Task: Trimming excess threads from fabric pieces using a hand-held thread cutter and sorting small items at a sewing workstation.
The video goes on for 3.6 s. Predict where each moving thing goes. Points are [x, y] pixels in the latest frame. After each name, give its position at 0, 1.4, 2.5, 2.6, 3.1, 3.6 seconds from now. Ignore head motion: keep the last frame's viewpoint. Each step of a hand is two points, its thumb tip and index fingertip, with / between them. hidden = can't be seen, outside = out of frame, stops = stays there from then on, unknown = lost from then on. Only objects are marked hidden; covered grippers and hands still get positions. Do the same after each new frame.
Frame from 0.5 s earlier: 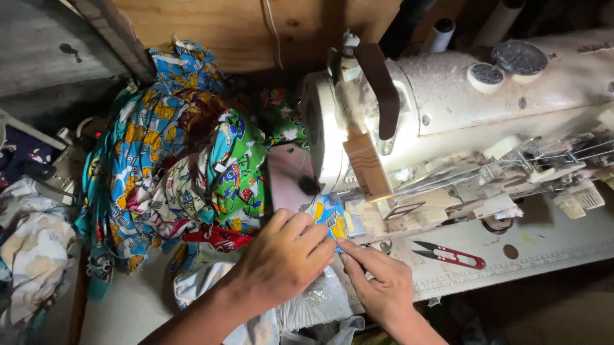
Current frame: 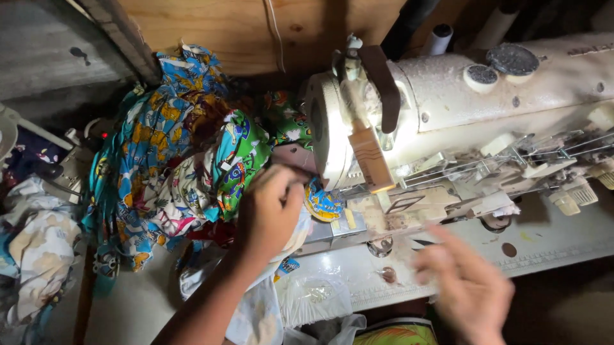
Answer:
blue patterned fabric piece with white reverse side: [278, 251] [261, 294] [241, 287] [238, 286] [245, 291] [246, 291]
red-handled thread snips: hidden [383, 249] [337, 286] [360, 275] [340, 280] [330, 278]
left hand: [300, 188]/[296, 198] [278, 236]/[275, 246] [323, 277]/[321, 267] [322, 268]/[316, 270] [308, 266]/[308, 270] [310, 269]/[310, 275]
right hand: [435, 250]/[433, 224] [378, 255]/[382, 225] [316, 281]/[321, 279] [329, 278]/[342, 242] [328, 276]/[335, 260] [328, 280]/[334, 266]

